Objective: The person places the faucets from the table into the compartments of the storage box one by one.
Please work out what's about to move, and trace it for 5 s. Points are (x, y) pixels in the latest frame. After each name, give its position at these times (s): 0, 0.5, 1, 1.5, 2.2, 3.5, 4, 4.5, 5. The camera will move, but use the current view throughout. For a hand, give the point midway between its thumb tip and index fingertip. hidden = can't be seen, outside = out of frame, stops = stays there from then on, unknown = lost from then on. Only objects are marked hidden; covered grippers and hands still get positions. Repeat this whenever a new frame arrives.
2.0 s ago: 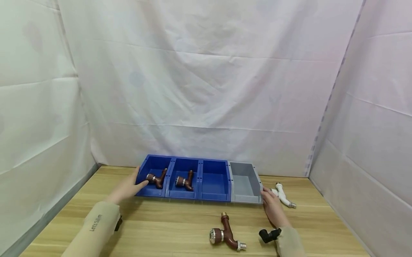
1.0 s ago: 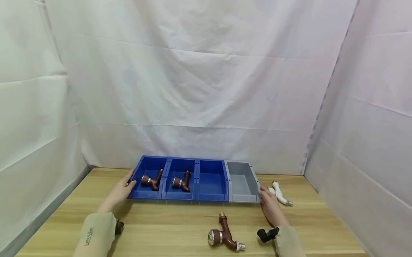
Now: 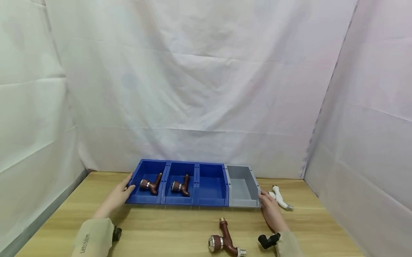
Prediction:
right hand: (258, 192) (258, 192) (258, 191) (263, 189) (257, 183) (222, 240) (222, 242) (224, 245) (225, 246)

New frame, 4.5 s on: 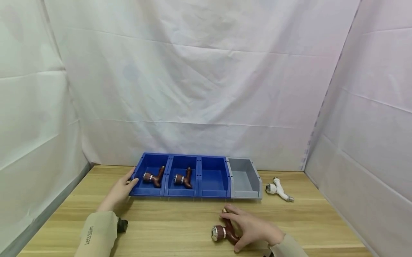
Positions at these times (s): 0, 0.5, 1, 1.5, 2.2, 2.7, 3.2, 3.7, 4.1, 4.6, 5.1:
right hand: (227, 235) (227, 236) (227, 238) (229, 239) (230, 239) (230, 239) (229, 238) (229, 243) stops

